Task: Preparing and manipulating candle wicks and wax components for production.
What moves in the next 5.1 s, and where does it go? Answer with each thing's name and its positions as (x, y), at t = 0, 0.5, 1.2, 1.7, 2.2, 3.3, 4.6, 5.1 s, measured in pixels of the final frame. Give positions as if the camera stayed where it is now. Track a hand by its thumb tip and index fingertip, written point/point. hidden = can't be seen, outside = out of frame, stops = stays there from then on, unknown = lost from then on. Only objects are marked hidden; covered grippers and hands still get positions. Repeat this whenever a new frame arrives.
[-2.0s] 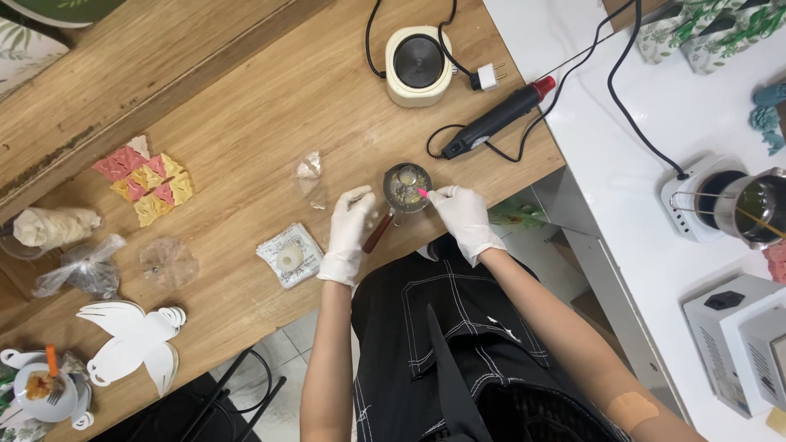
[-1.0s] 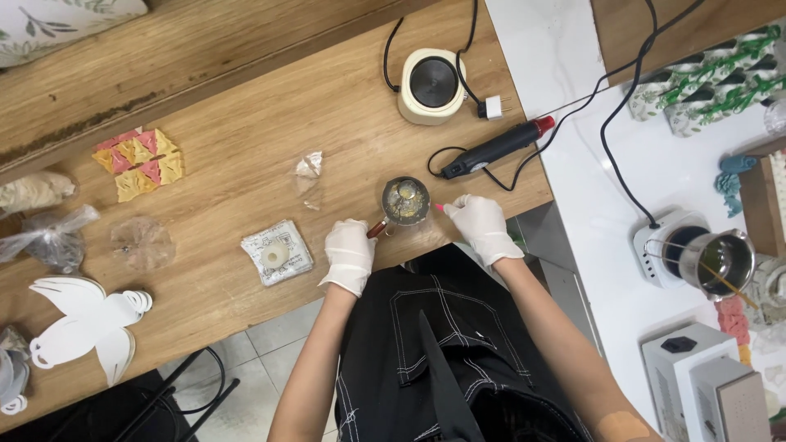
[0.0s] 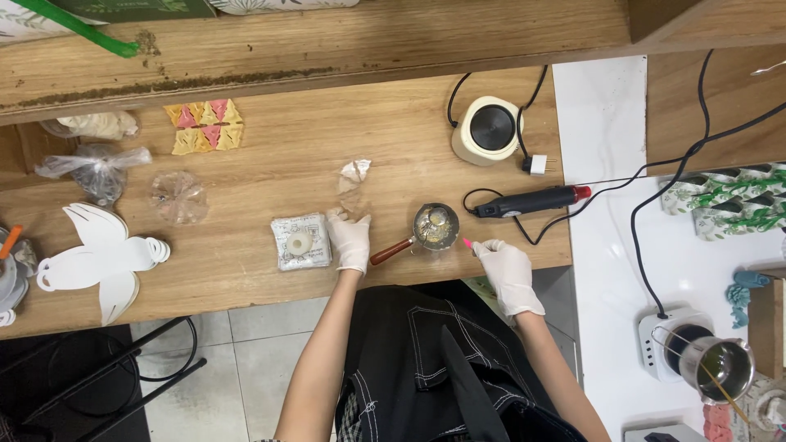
small pink tool: (467, 243) (469, 244) (463, 264) (467, 280) (681, 414) outside (514, 292) (467, 250)
small clear plastic mold: hidden hidden hidden hidden outside outside (499, 283) (450, 231)
left hand: (370, 216)/(344, 207) (376, 224)/(335, 210) (378, 217)/(338, 195) (376, 212)/(336, 192) (516, 290)/(492, 257) (669, 437)/(704, 412) (471, 245)/(488, 245) (427, 207)/(452, 212)
right hand: (472, 244)/(480, 253) (476, 246)/(481, 255) (467, 266)/(475, 273) (475, 286)/(477, 293) (676, 422)/(652, 408) outside (525, 297)/(505, 283) (457, 251)/(467, 254)

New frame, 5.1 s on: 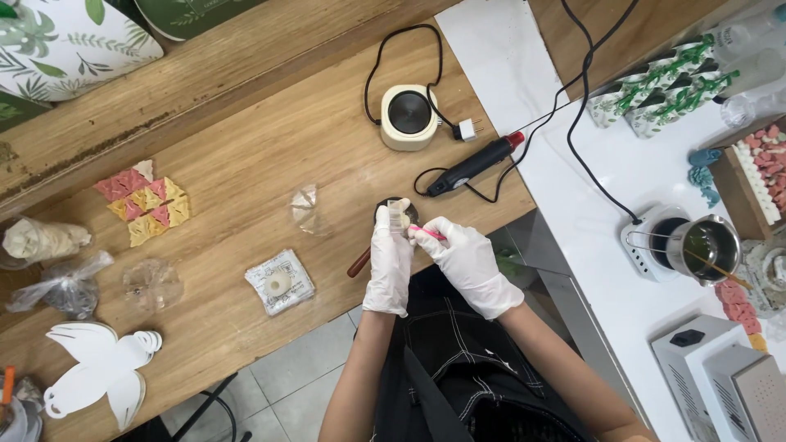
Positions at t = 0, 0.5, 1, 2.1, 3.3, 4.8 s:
small pink tool: (424, 232) (402, 216) (400, 214) (401, 220) stops
small clear plastic mold: (399, 221) (396, 206) (396, 202) (397, 208) (396, 209) (402, 208)
right hand: (414, 237)/(427, 236) (409, 218)/(412, 217) (407, 218)/(407, 216) (407, 227)/(404, 221) (407, 228)/(407, 220) (413, 223)/(415, 224)

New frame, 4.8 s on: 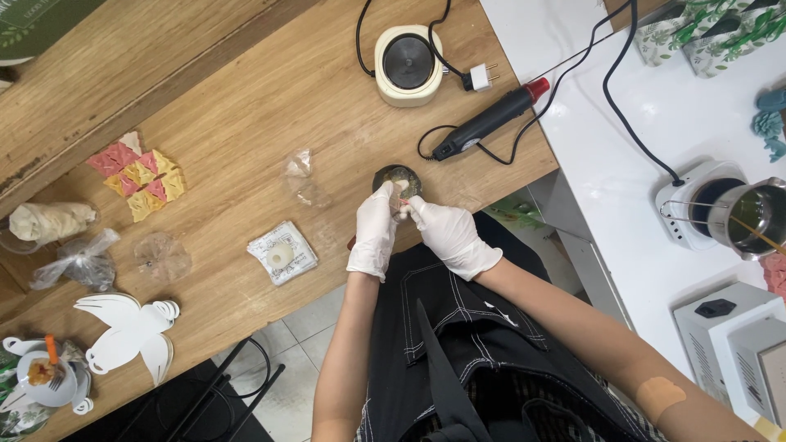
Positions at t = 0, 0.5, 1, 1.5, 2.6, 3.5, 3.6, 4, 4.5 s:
right hand: (411, 211)/(415, 210) (409, 213)/(415, 212) (410, 215)/(411, 211) (410, 210)/(411, 209) (413, 209)/(416, 205) (412, 207)/(412, 200) (414, 205)/(408, 190) (414, 205)/(417, 199) (419, 203)/(415, 212)

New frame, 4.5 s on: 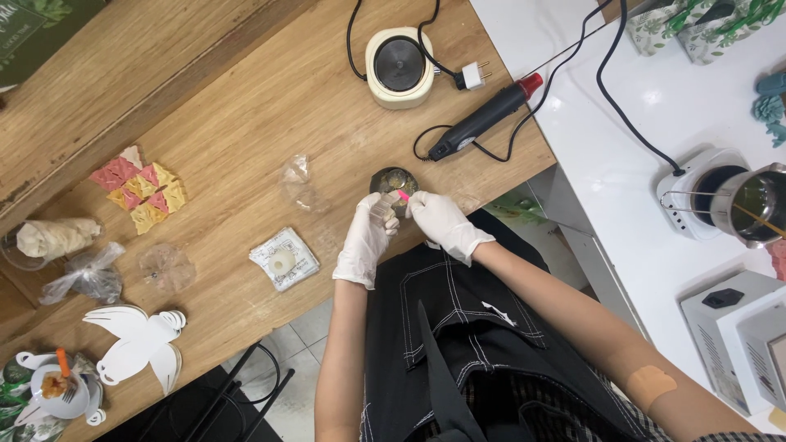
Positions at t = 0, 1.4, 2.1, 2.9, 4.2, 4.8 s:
small pink tool: (404, 196) (406, 200) (403, 213) (405, 209) (389, 207) (401, 196)
right hand: (414, 202)/(411, 211) (408, 206)/(421, 215) (404, 216)/(418, 226) (406, 211)/(419, 222) (396, 214)/(404, 214) (408, 207)/(416, 207)

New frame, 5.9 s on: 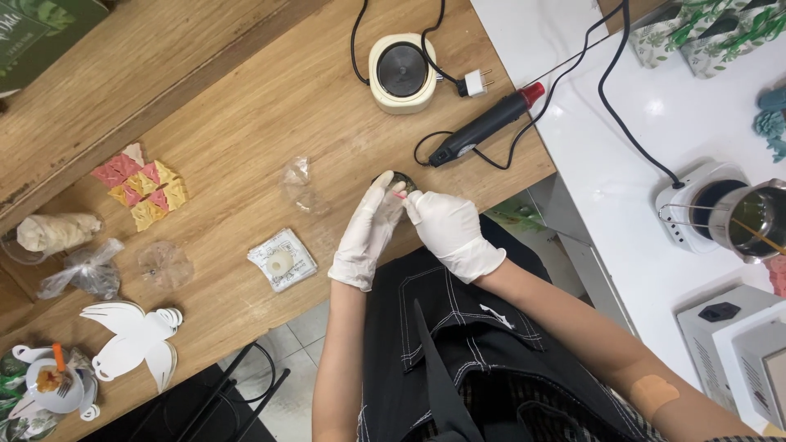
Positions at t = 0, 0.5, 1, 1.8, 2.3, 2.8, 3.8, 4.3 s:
left hand: (376, 187)/(391, 176) (379, 186)/(391, 181) (387, 182)/(400, 174) (403, 176)/(418, 172) (395, 173)/(410, 176) (401, 179)/(414, 186) (395, 178)/(417, 181) (369, 180)/(402, 177)
right hand: (405, 201)/(418, 208) (409, 204)/(422, 211) (405, 197)/(416, 207) (404, 206)/(414, 216) (409, 205)/(419, 208) (407, 206)/(415, 224) (404, 203)/(410, 221) (409, 207)/(408, 221)

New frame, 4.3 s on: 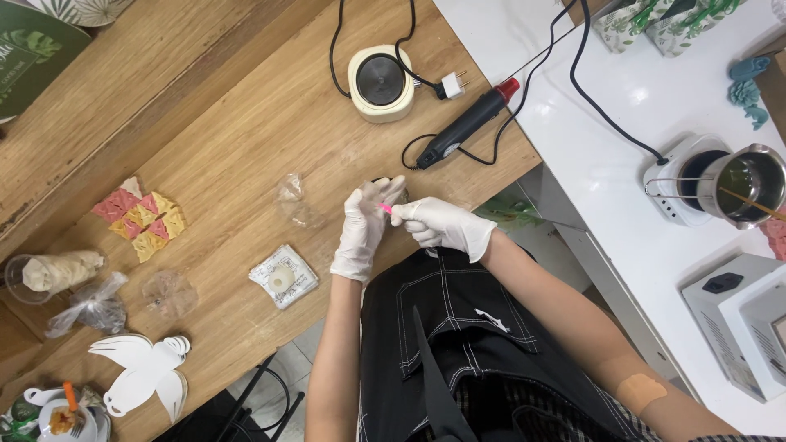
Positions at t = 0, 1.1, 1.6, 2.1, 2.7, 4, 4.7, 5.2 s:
small pink tool: (387, 209) (407, 195) (421, 200) (433, 214) (454, 202) (441, 196) (470, 222) (695, 247)
small clear plastic mold: (376, 203) (367, 237) (333, 233) (287, 209) (306, 197) (284, 186) (279, 192) hidden
left hand: (356, 187)/(388, 183) (358, 225)/(369, 242) (339, 227)/(342, 229) (311, 209)/(279, 195) (328, 182)/(308, 195) (312, 189)/(289, 168) (244, 189)/(271, 175) (524, 207)/(492, 152)
right hand: (397, 210)/(397, 223) (413, 193)/(420, 191) (431, 199)/(440, 197) (441, 216)/(453, 212) (461, 204)/(472, 204) (449, 199)/(457, 203) (478, 228)/(486, 234) (710, 263)/(692, 255)

